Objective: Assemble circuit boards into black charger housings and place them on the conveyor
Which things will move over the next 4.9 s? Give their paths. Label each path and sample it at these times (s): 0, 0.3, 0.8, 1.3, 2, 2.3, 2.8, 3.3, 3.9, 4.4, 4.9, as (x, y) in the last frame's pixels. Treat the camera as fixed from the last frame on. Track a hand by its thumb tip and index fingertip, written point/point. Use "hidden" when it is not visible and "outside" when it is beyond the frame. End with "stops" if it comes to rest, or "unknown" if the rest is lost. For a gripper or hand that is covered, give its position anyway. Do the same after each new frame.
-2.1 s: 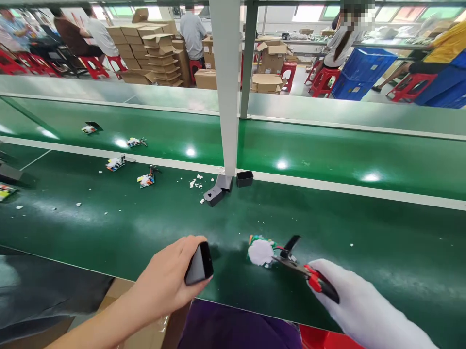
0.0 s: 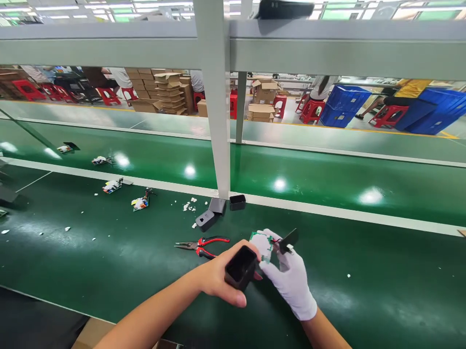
black charger housing: (241, 268) (243, 265) (241, 273) (238, 277) (238, 277) (237, 277) (238, 277) (242, 268) (252, 259) (252, 255) (244, 257)
circuit board with black plug cover: (261, 246) (271, 267) (258, 280) (252, 278) (252, 276) (252, 277) (250, 275) (249, 265) (250, 254) (250, 249) (245, 256)
left hand: (242, 310)/(255, 262) (255, 292)/(252, 252) (255, 289)/(256, 257) (252, 291)/(254, 262) (250, 289)/(255, 262) (250, 292)/(255, 263) (250, 293)/(256, 263) (254, 280)/(257, 252) (250, 260)/(255, 242) (251, 257)/(255, 243) (256, 271)/(253, 246)
right hand: (259, 255)/(262, 231) (273, 276)/(274, 246) (261, 294)/(259, 258) (256, 288)/(255, 256) (254, 285)/(253, 257) (253, 288)/(253, 255) (249, 283)/(246, 262) (242, 272)/(236, 254) (241, 262)/(245, 234) (244, 260)/(242, 240) (258, 242)/(255, 244)

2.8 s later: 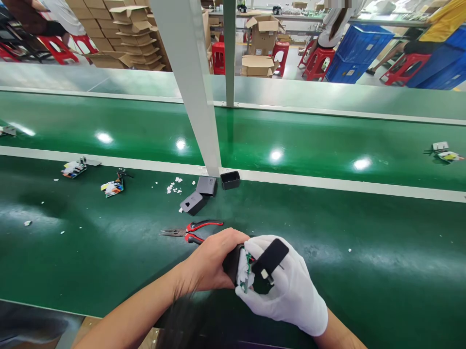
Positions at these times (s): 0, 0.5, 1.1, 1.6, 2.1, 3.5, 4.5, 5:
black charger housing: (233, 264) (237, 255) (248, 243) (249, 238) (239, 241) (239, 247) (240, 233) (237, 246)
circuit board with black plug cover: (245, 269) (245, 251) (246, 238) (245, 232) (241, 240) hidden hidden hidden
left hand: (246, 279)/(253, 249) (251, 264)/(254, 238) (246, 247)/(251, 224) (247, 243)/(252, 225) (253, 256)/(250, 227) (255, 272)/(251, 233) (241, 247)/(239, 212) (248, 249)/(242, 224)
right hand: (246, 275)/(241, 257) (237, 261)/(230, 241) (237, 248)/(240, 216) (240, 245)/(237, 222) (255, 228)/(252, 227) (261, 245)/(240, 241) (248, 230)/(252, 208) (244, 230)/(236, 222)

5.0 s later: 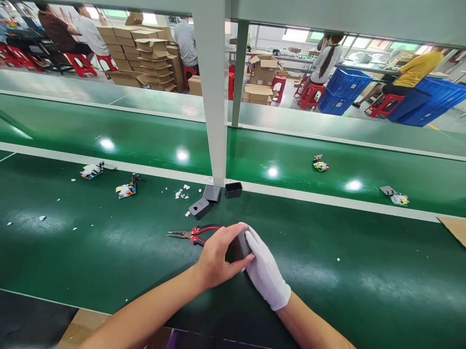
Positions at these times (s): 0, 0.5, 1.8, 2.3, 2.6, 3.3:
black charger housing: (239, 247) (245, 256) (251, 241) (248, 262) (250, 264) (252, 237)
left hand: (248, 251)/(245, 225) (255, 272)/(243, 229) (254, 261)/(248, 220) (261, 279)/(255, 239) (259, 276)/(256, 242) (250, 250)/(251, 223)

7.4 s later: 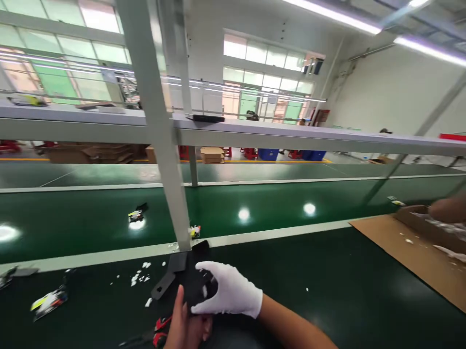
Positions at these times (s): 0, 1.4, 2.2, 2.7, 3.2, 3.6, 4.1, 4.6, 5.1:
black charger housing: (195, 288) hidden (127, 244) stops
circuit board with black plug cover: (194, 232) (194, 232) (152, 238) (180, 254) (234, 300) (232, 315) (228, 315) (229, 298) (234, 298)

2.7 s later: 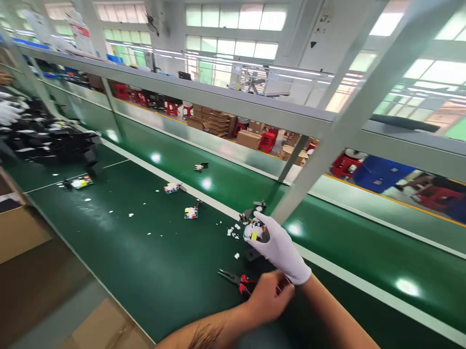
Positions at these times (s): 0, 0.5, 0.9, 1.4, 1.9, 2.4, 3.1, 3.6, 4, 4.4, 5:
circuit board with black plug cover: (253, 232) (291, 310) (284, 319) (279, 315) (283, 301) (289, 307) (289, 313) (296, 330) (297, 315) (300, 300) (293, 327)
black charger housing: (252, 255) (252, 255) (252, 255) (252, 255) (252, 255) (252, 255) (252, 255) (252, 255) (252, 255) (249, 249) (309, 310)
left hand: (291, 288)/(294, 290) (313, 316)/(311, 307) (320, 334)/(314, 315) (316, 340)/(304, 299) (313, 336)/(307, 290) (309, 312)/(299, 296) (316, 315)/(310, 311) (320, 324)/(316, 322) (303, 296)/(296, 297) (253, 261)/(263, 252) (319, 342)/(308, 297)
right hand: (248, 237)/(251, 212) (305, 325)/(317, 285) (307, 332)/(311, 303) (336, 319)/outside (305, 321)/(305, 293) (314, 311)/(301, 297) (323, 308)/(299, 303) (324, 328)/(297, 309) (327, 321)/(312, 301) (336, 311)/(323, 292) outside/(334, 312)

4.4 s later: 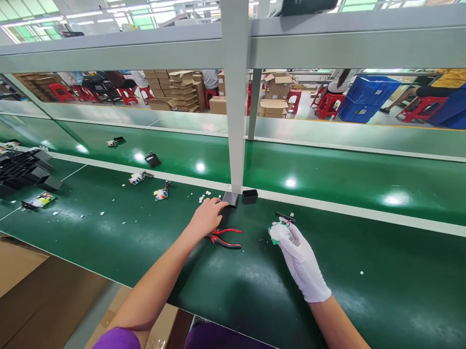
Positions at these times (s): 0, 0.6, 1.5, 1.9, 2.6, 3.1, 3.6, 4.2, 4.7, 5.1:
circuit board with black plug cover: (280, 233) (280, 250) (281, 254) (285, 255) (266, 250) (268, 256) (273, 261) (270, 261) (271, 264) (271, 266)
black charger housing: (217, 207) (261, 235) (258, 260) (257, 250) (254, 249) (251, 253) (255, 254) (256, 256) (256, 258) (256, 259)
left hand: (221, 216)/(230, 206) (261, 253)/(261, 227) (260, 265)/(258, 251) (261, 259)/(262, 236) (253, 255)/(261, 233) (257, 263)/(262, 240) (263, 271)/(267, 241) (262, 271)/(269, 243) (263, 271)/(271, 243) (266, 275)/(273, 245)
right hand: (278, 229)/(277, 220) (272, 256)/(278, 230) (275, 260)/(279, 236) (279, 259)/(283, 236) (256, 257)/(266, 240) (258, 266)/(267, 241) (268, 268)/(275, 245) (262, 268)/(271, 247) (261, 273)/(273, 245) (259, 280)/(272, 248)

